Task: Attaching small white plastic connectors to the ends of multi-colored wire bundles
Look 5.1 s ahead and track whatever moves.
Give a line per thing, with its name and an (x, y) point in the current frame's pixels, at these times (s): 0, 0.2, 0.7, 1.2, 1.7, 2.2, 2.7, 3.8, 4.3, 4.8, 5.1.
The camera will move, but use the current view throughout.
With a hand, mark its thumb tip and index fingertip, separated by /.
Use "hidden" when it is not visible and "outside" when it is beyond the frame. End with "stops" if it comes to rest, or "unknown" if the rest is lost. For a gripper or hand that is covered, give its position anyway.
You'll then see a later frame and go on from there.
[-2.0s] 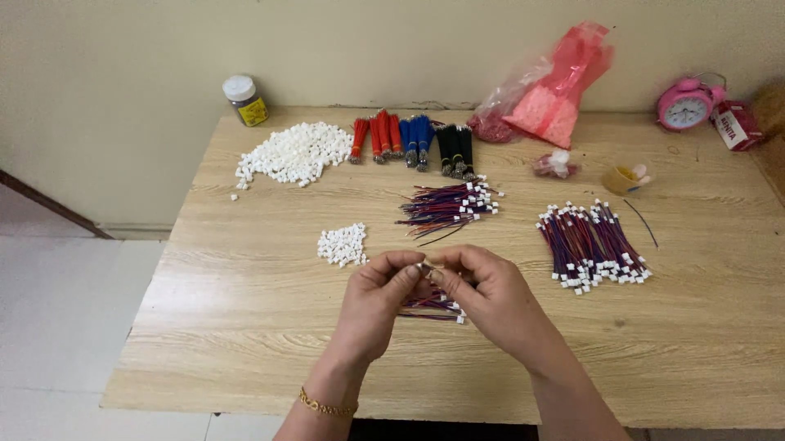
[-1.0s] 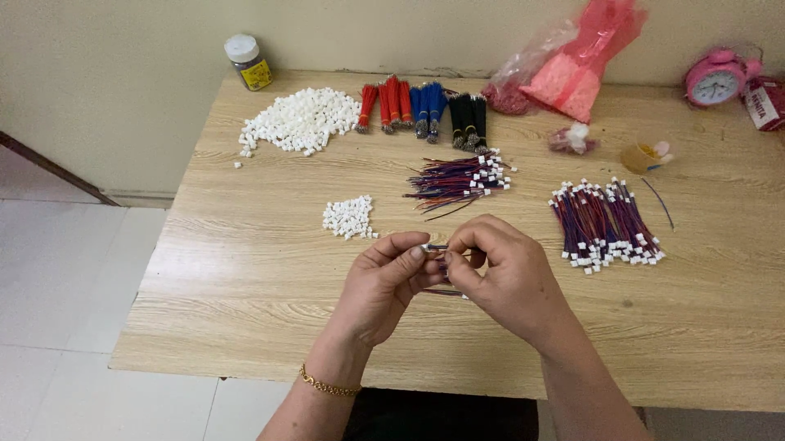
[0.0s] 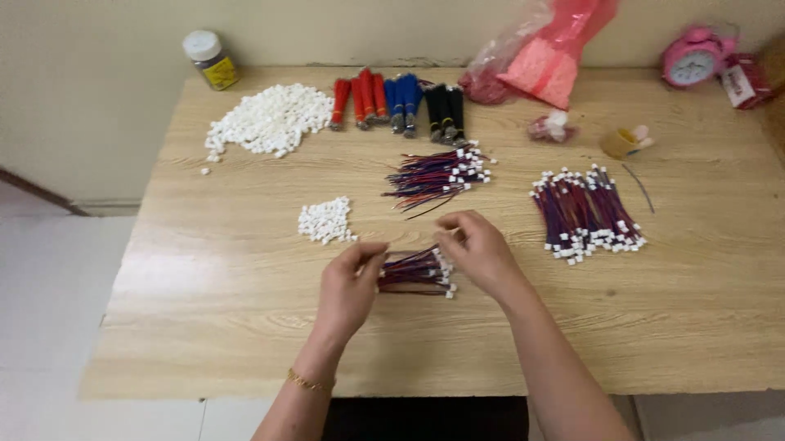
multi-colored wire bundle: hidden hidden (439, 192) (431, 191) (439, 252) (450, 246) (443, 251) (418, 254) (427, 249) (420, 247) (408, 253)
left hand: (386, 258)/(386, 246) (372, 268)/(377, 260) (367, 266)/(372, 257) (406, 231)/(398, 196) (438, 259)/(451, 255) (404, 262)/(411, 264) (405, 266)/(411, 269) (408, 263)/(411, 260) (356, 244)/(361, 232) (355, 238)/(356, 234) (363, 240)/(362, 232)
right hand: (443, 240)/(441, 226) (476, 216)/(478, 205) (457, 189)/(464, 186) (464, 199)/(463, 193) (445, 271)/(451, 244) (499, 237)/(507, 225) (471, 243)/(470, 231) (429, 257)/(422, 248) (430, 254)/(424, 253) (420, 251)/(418, 249) (411, 257)/(410, 258)

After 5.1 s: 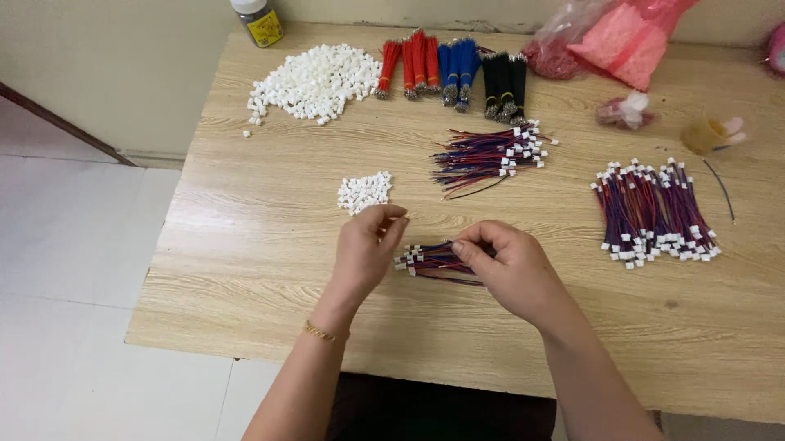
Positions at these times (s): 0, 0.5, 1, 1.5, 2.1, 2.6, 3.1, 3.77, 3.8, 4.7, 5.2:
multi-colored wire bundle: (456, 244) (452, 270) (455, 270) (451, 260) (450, 259) (456, 256) (449, 250) (454, 256) (453, 255) hidden hidden
multi-colored wire bundle: hidden hidden hidden hidden hidden hidden hidden (475, 181) (474, 180) (498, 245) (487, 275)
left hand: (405, 224)/(405, 214) (428, 262)/(433, 250) (435, 267)/(441, 255) (430, 254)/(437, 246) (430, 254)/(437, 245) (437, 256)/(444, 247) (431, 251)/(436, 243) (415, 252)/(421, 246) (415, 252)/(420, 246) (501, 250)/(509, 230) (465, 277)/(469, 278)
right hand: (460, 249)/(457, 249) (460, 276)/(459, 283) (462, 277)/(464, 286) (460, 259)/(452, 254) (454, 274)/(456, 275) (463, 264)/(468, 271) (451, 251)/(457, 255) (499, 186)/(502, 171) (498, 186)/(500, 171) (508, 251)/(514, 224) (517, 283)/(521, 255)

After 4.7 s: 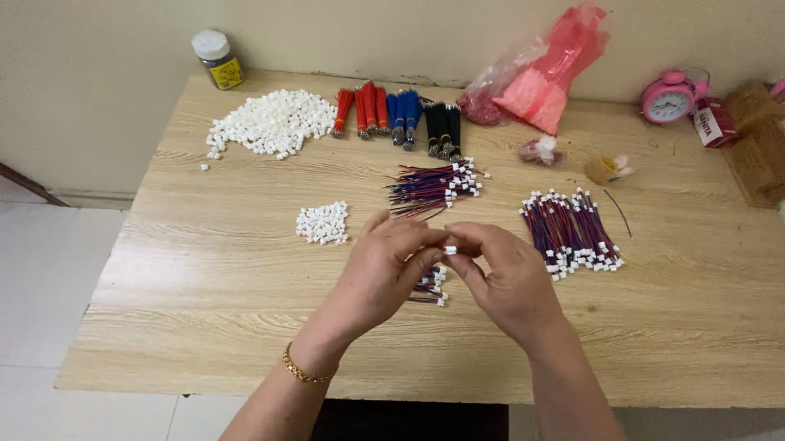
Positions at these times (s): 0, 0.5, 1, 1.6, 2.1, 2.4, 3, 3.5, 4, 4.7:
multi-colored wire bundle: (439, 249) (432, 275) (430, 270) (403, 281) (403, 274) (405, 274) (402, 270) stops
left hand: (442, 252)/(448, 236) (413, 279)/(417, 280) (381, 278)/(385, 279) (401, 290)/(402, 287) (389, 274)/(395, 270) (395, 275)/(398, 274) (390, 267)/(400, 269) (387, 267)/(395, 267) (390, 266)/(394, 266) (386, 266)/(390, 270)
right hand: (448, 254)/(451, 229) (456, 280)/(457, 254) (476, 271)/(481, 244) (413, 285)/(403, 285) (416, 277)/(415, 282) (416, 277)/(415, 280) (412, 273)/(410, 274) (409, 274)/(409, 275) stops

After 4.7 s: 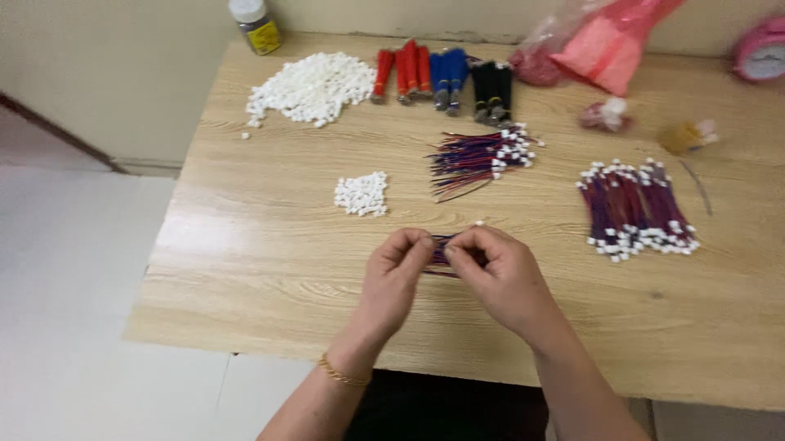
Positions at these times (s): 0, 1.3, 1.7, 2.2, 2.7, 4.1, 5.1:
multi-colored wire bundle: (440, 245) (447, 245) (443, 261) (452, 265) stops
small white plastic connector: hidden hidden (423, 247) (440, 256) (438, 260) (434, 258) (443, 265)
left hand: (427, 240)/(431, 244) (391, 215)/(385, 210) (424, 250)/(426, 235) (433, 258)/(437, 249) (436, 259)/(438, 255) (427, 259)/(434, 248) (442, 262)/(447, 253)
right hand: (451, 253)/(449, 252) (450, 249)/(448, 248) (449, 266)/(452, 268) (462, 268)/(462, 271) (455, 273)/(458, 276) (453, 270)/(456, 274) (455, 266)/(459, 272)

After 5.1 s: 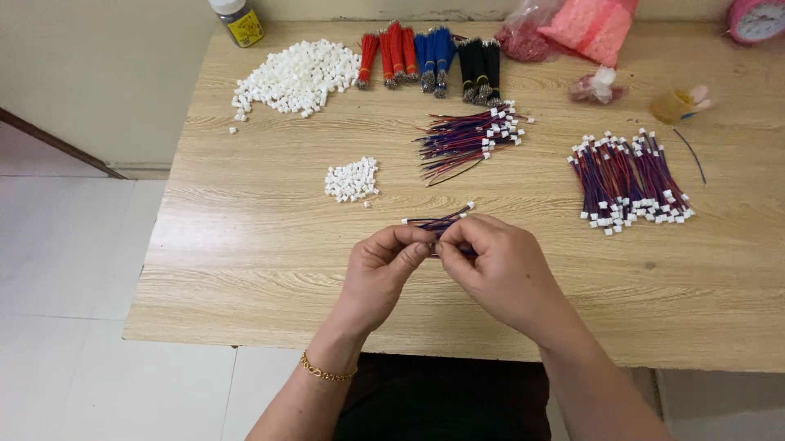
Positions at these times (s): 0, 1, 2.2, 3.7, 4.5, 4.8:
multi-colored wire bundle: hidden hidden hidden (457, 157) (473, 222) (473, 229)
left hand: (431, 243)/(436, 234) (417, 238)/(427, 229) (418, 238)/(424, 230) (418, 203)/(414, 174) (470, 236)/(489, 223) (469, 240)/(480, 230)
right hand: (442, 246)/(447, 252) (442, 243)/(446, 248) (444, 230)/(440, 227) (489, 161)/(498, 154) (475, 217)/(483, 211) (473, 231)/(483, 222)

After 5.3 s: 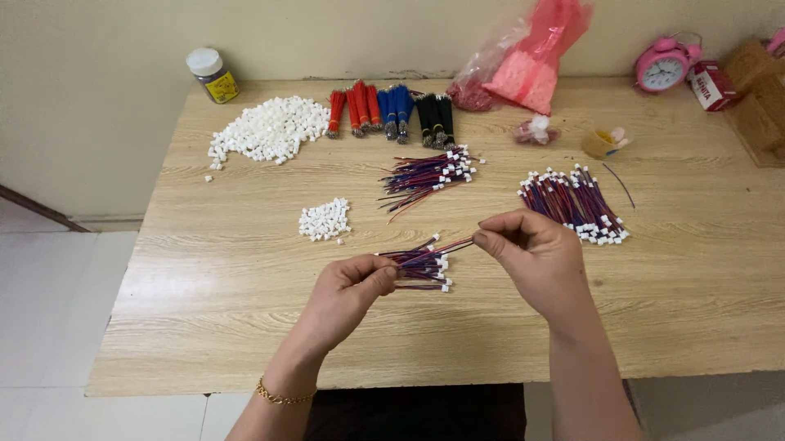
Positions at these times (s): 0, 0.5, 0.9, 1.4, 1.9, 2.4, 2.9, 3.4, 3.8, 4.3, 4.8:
multi-colored wire bundle: (439, 251) (413, 269) (411, 264) (417, 269) (415, 266) (408, 271) (397, 255) (400, 255) (401, 270) (405, 278) (405, 279)
small white plastic connector: hidden hidden hidden hidden hidden hidden hidden (370, 252) (389, 268) (396, 277) (396, 279)
left hand: (394, 273)/(402, 274) (409, 277)/(415, 274) (393, 264)/(399, 258) (408, 269)/(408, 266) (406, 267)/(408, 267) (400, 273)/(401, 268) (337, 245)/(341, 241) (365, 253)/(368, 246) (381, 267)/(393, 259) (386, 273)/(396, 267) (387, 275)/(396, 269)
right hand: (475, 235)/(483, 228) (418, 269)/(414, 265) (432, 265)/(426, 267) (425, 267)/(426, 274) (429, 265)/(426, 270) (413, 271)/(412, 273) (398, 258)/(398, 260) (403, 261)/(404, 263) (408, 275)/(409, 278) (408, 278)/(412, 286) (409, 279)/(413, 288)

